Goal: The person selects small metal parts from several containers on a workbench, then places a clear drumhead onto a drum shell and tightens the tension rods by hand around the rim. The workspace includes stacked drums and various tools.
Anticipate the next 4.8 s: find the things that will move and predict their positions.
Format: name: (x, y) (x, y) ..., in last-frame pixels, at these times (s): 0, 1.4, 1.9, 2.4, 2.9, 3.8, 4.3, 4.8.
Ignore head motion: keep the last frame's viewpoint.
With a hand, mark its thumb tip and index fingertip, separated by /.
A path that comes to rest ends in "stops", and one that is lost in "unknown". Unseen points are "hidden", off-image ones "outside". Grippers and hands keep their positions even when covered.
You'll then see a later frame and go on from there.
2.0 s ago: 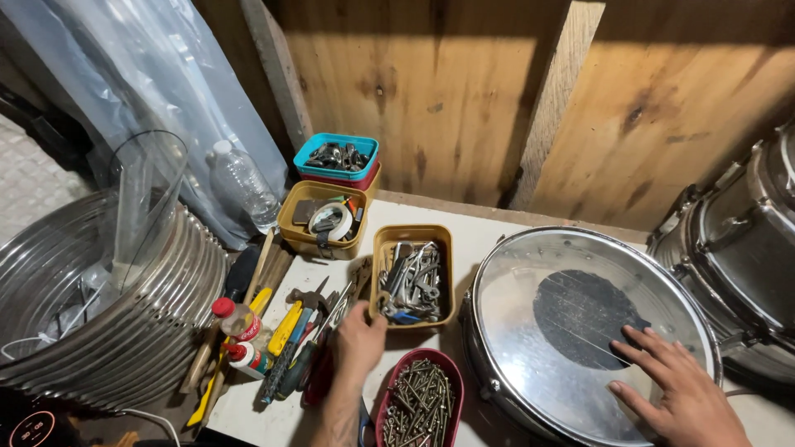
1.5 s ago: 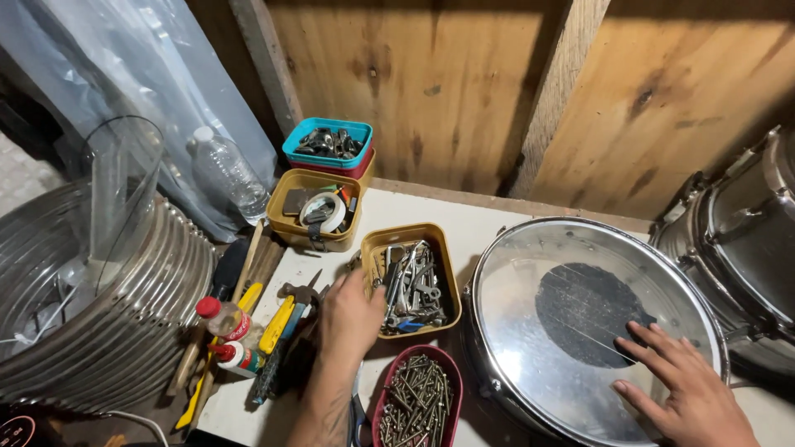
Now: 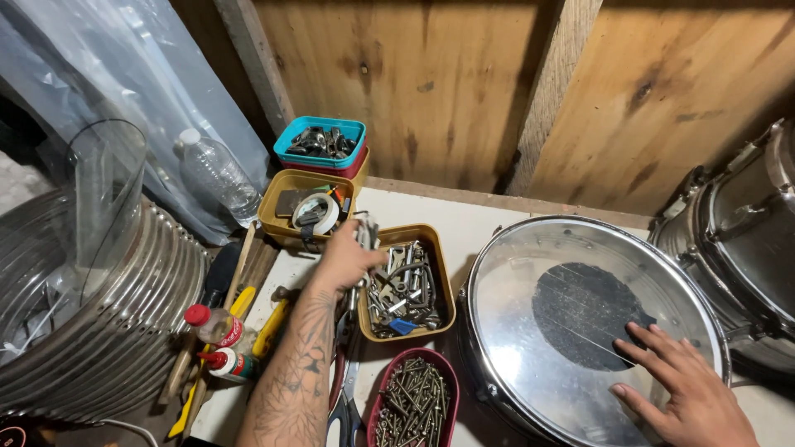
handful of metal wrenches and keys: (368, 238) (379, 238) (398, 256) (389, 245) (400, 254) (379, 241) (383, 244) (405, 258)
left hand: (387, 258)/(370, 233) (388, 250)/(382, 240) (391, 287)/(426, 268) (372, 263)/(383, 253) (416, 287)/(407, 263) (388, 257)/(358, 220) (389, 260)/(381, 246) (433, 319)/(417, 265)

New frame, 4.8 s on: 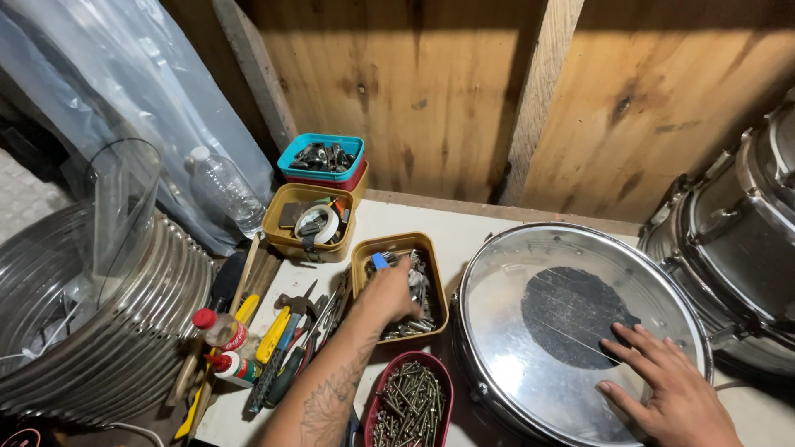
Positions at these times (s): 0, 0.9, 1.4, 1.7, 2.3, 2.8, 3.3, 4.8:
stacked tan tub of metal keys and wrenches: (400, 289) (400, 289) (400, 289) (400, 289) (400, 289) (400, 289) (400, 289) (403, 268)
handful of metal wrenches and keys: (400, 263) (396, 256) (394, 249) (391, 243) (379, 224) (403, 267) stops
left hand: (427, 320)/(412, 269) (412, 293)/(401, 264) (410, 288)/(401, 265) (411, 283)/(401, 265) (402, 262)/(398, 249) (372, 307)/(377, 329) (403, 338)/(397, 339) (399, 298)/(384, 300)
right hand: (604, 390)/(602, 342) (615, 400)/(610, 343) (631, 404)/(623, 363) (648, 399)/(635, 369) (649, 406)/(635, 372) (628, 401)/(620, 354) (622, 392)/(620, 345) (609, 385)/(607, 342)

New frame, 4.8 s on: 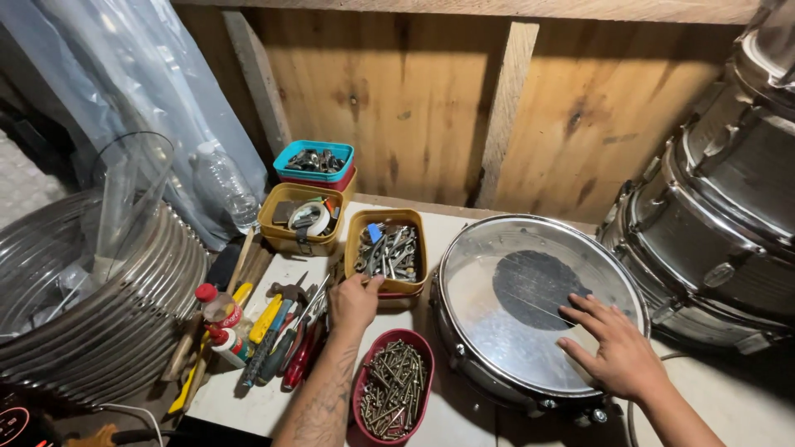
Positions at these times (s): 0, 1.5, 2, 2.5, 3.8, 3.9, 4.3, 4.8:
stacked tan tub of metal keys and wrenches: (385, 252) (405, 220) (400, 213) (385, 195) stops
red tub of tension rods: (393, 386) (393, 386) (393, 386) (393, 386) (388, 331) (384, 305) (388, 256) (369, 247)
left hand: (382, 277)/(368, 281) (417, 257)/(403, 249) (427, 242)/(412, 232) (414, 219)/(398, 209) (391, 375)/(378, 371) (400, 346)/(386, 344) (403, 284)/(407, 275) (402, 267)/(393, 255)

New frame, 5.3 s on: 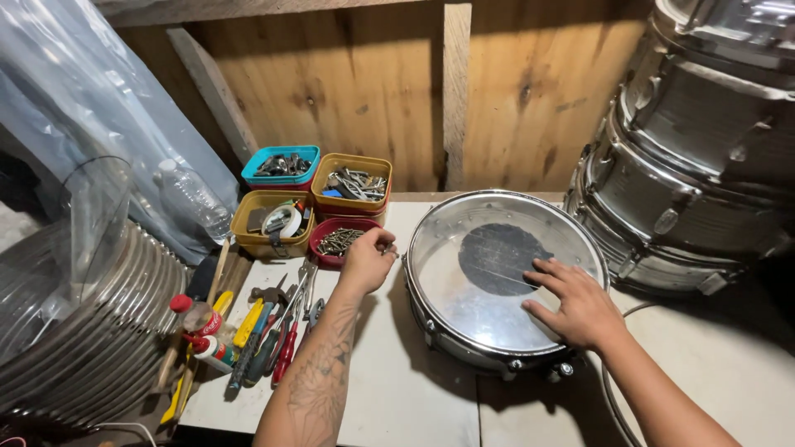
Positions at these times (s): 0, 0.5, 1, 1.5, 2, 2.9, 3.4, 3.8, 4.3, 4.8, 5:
snare drum with clear black-dot head: (504, 276) (504, 276) (504, 276) (504, 276) (504, 276) (504, 276) (497, 277) (486, 280) (484, 289) (488, 296) (488, 296)
small metal drum key: (389, 250) (502, 300) (605, 325) (614, 340) (607, 324) (602, 324) (600, 325) (578, 341) (554, 365) (550, 378) (549, 378)
left hand: (394, 253)/(394, 240) (501, 311)/(509, 294) (524, 297)/(524, 287) (491, 285)/(476, 273) (488, 287)/(475, 277) (486, 291)/(476, 279) (484, 290)/(474, 278) (459, 283)/(449, 271) (445, 284)/(431, 271) stops
right hand: (524, 303)/(524, 275) (523, 314)/(521, 289) (596, 330)/(600, 312) (612, 348)/(619, 341) (609, 330)/(616, 317) (611, 333)/(606, 316) (614, 336)/(604, 317) (586, 354)/(577, 331) (558, 378)/(554, 360) (553, 398)/(551, 374) (553, 398)/(551, 374)

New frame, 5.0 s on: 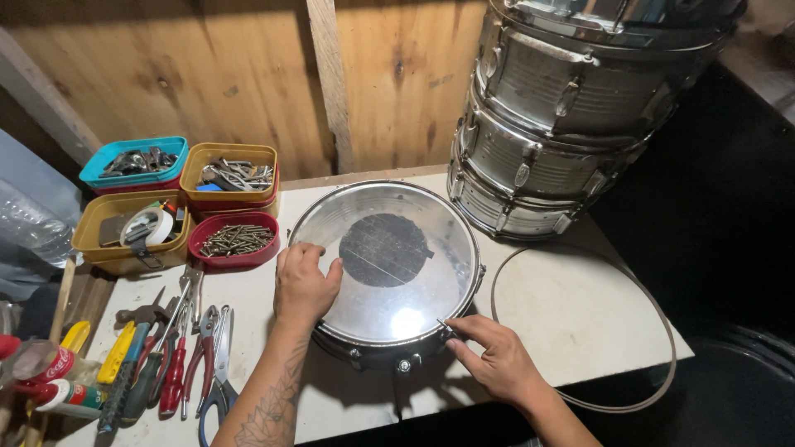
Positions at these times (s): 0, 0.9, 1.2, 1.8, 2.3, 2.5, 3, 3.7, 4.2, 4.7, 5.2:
right hand: (450, 343)/(446, 323) (451, 345)/(445, 322) (450, 346)/(446, 322) (451, 349)/(446, 323) (451, 349)/(446, 323) (451, 349)/(445, 323) (452, 340)/(443, 321) (469, 329)/(437, 339) (446, 326)/(459, 307) (448, 346)/(437, 319) (452, 336)/(443, 311)

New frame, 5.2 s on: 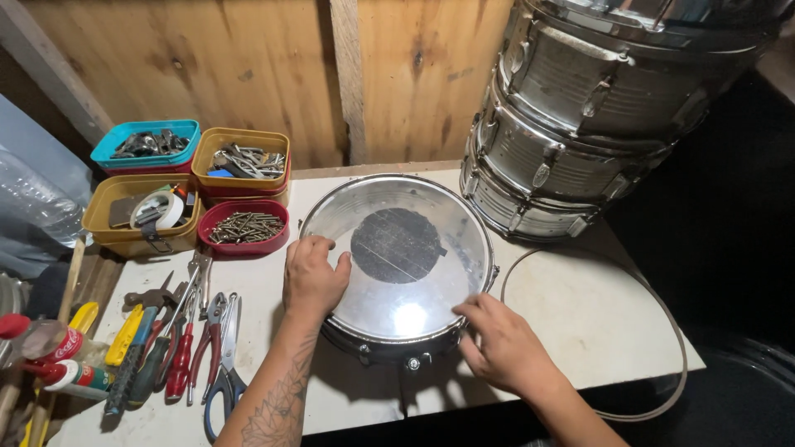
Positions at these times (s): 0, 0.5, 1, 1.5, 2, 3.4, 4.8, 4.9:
right hand: (464, 336)/(456, 310) (481, 345)/(442, 314) (453, 334)/(466, 301) (470, 339)/(439, 319) (455, 340)/(463, 306) (486, 337)/(454, 337) (491, 341)/(460, 346) (501, 356)/(475, 354)

